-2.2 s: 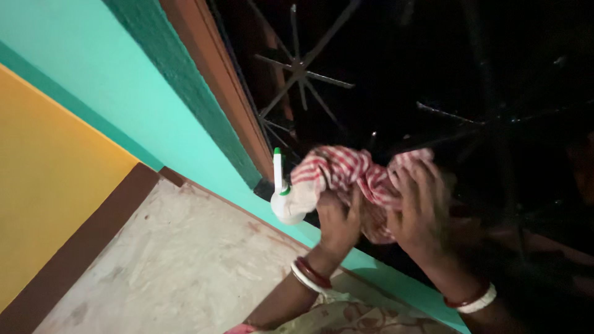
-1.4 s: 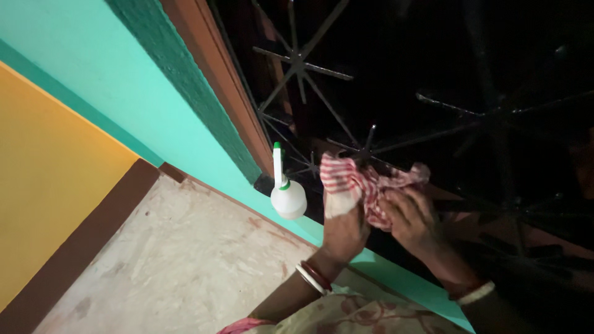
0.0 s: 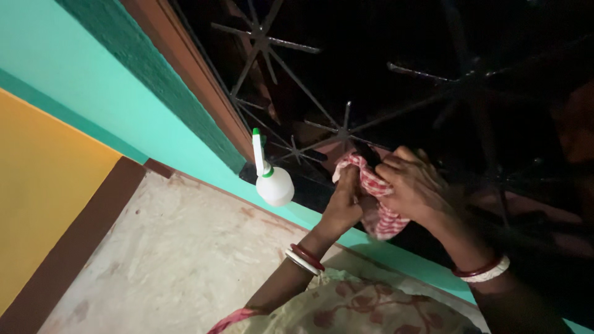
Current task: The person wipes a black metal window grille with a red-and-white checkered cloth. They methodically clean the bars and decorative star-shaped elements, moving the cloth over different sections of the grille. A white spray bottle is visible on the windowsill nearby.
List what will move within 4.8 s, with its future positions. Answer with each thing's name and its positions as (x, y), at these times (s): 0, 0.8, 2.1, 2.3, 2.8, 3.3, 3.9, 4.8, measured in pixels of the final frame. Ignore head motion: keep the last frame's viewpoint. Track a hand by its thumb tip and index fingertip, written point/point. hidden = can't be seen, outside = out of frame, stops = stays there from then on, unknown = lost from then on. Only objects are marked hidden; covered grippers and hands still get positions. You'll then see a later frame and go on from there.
red-and-white checkered cloth: (377, 195) (377, 201) (373, 188) (371, 200) (358, 156) (360, 151) (362, 149) (369, 142)
left hand: (372, 198)/(360, 162) (372, 187)/(374, 163) (367, 179)/(360, 170) (352, 206)/(344, 180) (340, 145)/(323, 104) (360, 125)/(338, 116) (358, 116)/(336, 117) (359, 123)/(339, 117)
right hand: (382, 191)/(378, 170) (372, 175)/(384, 150) (377, 187)/(376, 180) (393, 213)/(391, 202) (370, 148)/(386, 126) (373, 151)/(409, 117) (367, 134)/(386, 101) (367, 123)/(380, 104)

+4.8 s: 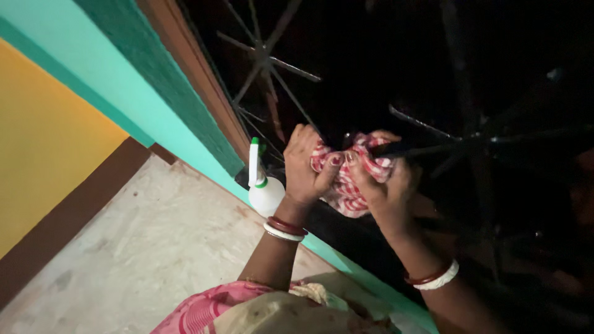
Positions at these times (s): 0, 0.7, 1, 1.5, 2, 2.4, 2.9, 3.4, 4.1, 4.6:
red-and-white checkered cloth: (351, 174) (348, 177) (348, 178) (342, 178) (332, 175) (329, 162) (332, 166) (335, 179) (334, 184) (328, 176)
left hand: (343, 156)/(327, 145) (342, 184)/(319, 146) (336, 169)/(317, 146) (324, 170)/(316, 148) (315, 172)/(303, 155) (332, 164)/(317, 131) (318, 164)/(321, 138) (326, 172)/(317, 163) (320, 174)/(308, 143) (320, 186)/(308, 164)
right hand: (351, 156)/(366, 139) (365, 173)/(375, 155) (376, 179)/(379, 145) (360, 171)/(372, 167) (357, 178)/(377, 164) (342, 177)/(370, 153) (341, 182)/(379, 156) (348, 186)/(380, 155) (346, 184)/(379, 154) (341, 178)/(374, 144)

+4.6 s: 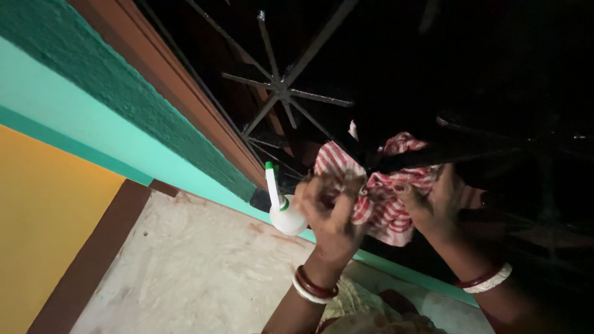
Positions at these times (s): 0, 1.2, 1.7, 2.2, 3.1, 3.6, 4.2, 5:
red-and-white checkered cloth: (381, 188) (393, 170) (380, 170) (371, 177) (365, 217) (373, 241) (381, 232) (373, 217)
left hand: (373, 199)/(358, 180) (379, 184)/(376, 137) (362, 194)/(359, 181) (363, 210)/(341, 188) (364, 156)/(364, 98) (361, 141)/(365, 136) (377, 106)/(377, 97) (376, 96)/(377, 88)
right hand: (399, 190)/(423, 143) (404, 185)/(428, 143) (403, 184)/(429, 141) (395, 183)/(423, 151) (370, 246)/(370, 196) (391, 242)/(373, 223) (406, 237)/(389, 233) (396, 224)/(386, 214)

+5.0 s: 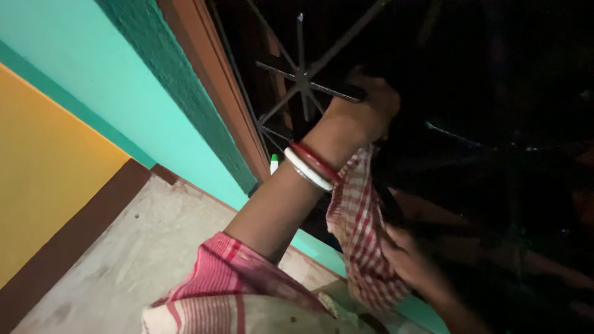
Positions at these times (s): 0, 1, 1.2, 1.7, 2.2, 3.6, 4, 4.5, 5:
red-and-white checkered cloth: (362, 230) (417, 234) (395, 240) (369, 245) (378, 246) (378, 223) (381, 217) (387, 210) (387, 216)
left hand: (383, 115)/(385, 108) (417, 144)/(404, 142) (407, 135)/(406, 135) (413, 118)/(407, 116) (407, 134)/(404, 134) (343, 201)/(338, 203) (357, 188)/(354, 189) (363, 190)/(350, 190) (359, 220)/(349, 220)
right hand: (383, 244)/(376, 233) (449, 251)/(442, 239) (418, 239)/(411, 228) (379, 216)/(372, 201) (399, 252)/(389, 247) (396, 217)/(408, 205) (406, 169)/(401, 168) (396, 154)/(387, 151) (395, 170)/(398, 173)

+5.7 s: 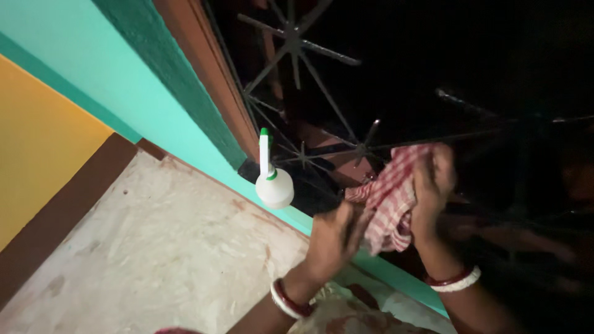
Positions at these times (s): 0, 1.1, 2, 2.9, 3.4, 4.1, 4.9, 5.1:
red-and-white checkered cloth: (392, 197) (343, 188) (340, 193) (325, 169) (329, 166) (326, 165) (375, 189) (359, 183)
left hand: (372, 215)/(361, 211) (332, 205)/(326, 198) (323, 174)/(316, 168) (360, 188)/(349, 152) (333, 180)/(324, 146) (355, 177)/(341, 144) (334, 152)/(332, 127) (330, 156)/(330, 132)
right hand: (416, 161)/(419, 152) (345, 206)/(358, 185) (333, 159)/(335, 156) (352, 173)/(349, 152) (344, 178)/(344, 154) (339, 174)/(340, 154) (387, 205)/(405, 208) (369, 209)/(370, 197)

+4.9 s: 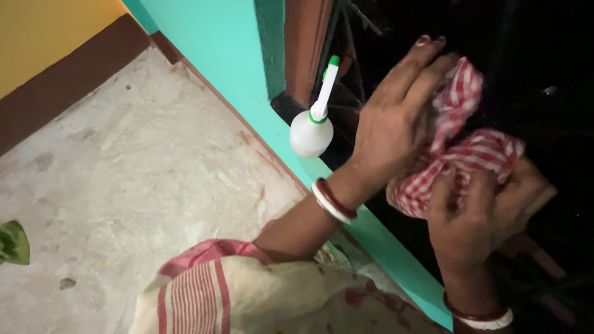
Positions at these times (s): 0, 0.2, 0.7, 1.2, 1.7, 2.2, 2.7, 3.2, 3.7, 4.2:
red-and-white checkered cloth: (453, 148) (432, 139) (481, 143) (481, 139) (496, 84) (473, 98) (458, 49) (456, 81) (442, 93) (461, 67)
left hand: (425, 96)/(444, 62) (417, 100)/(436, 68) (474, 122)/(466, 69) (457, 114)/(469, 93) (502, 108)/(509, 29) (477, 132)/(464, 73) (490, 32)/outside (509, 18)/outside outside outside
right hand: (451, 171)/(472, 178) (423, 173)/(431, 161) (476, 200)/(524, 184) (490, 179)/(497, 170) (465, 130)/(518, 108) (468, 144)/(500, 122) (477, 64)/(516, 43) (486, 65)/(507, 43) (487, 61)/(515, 34) (487, 46)/(520, 21)

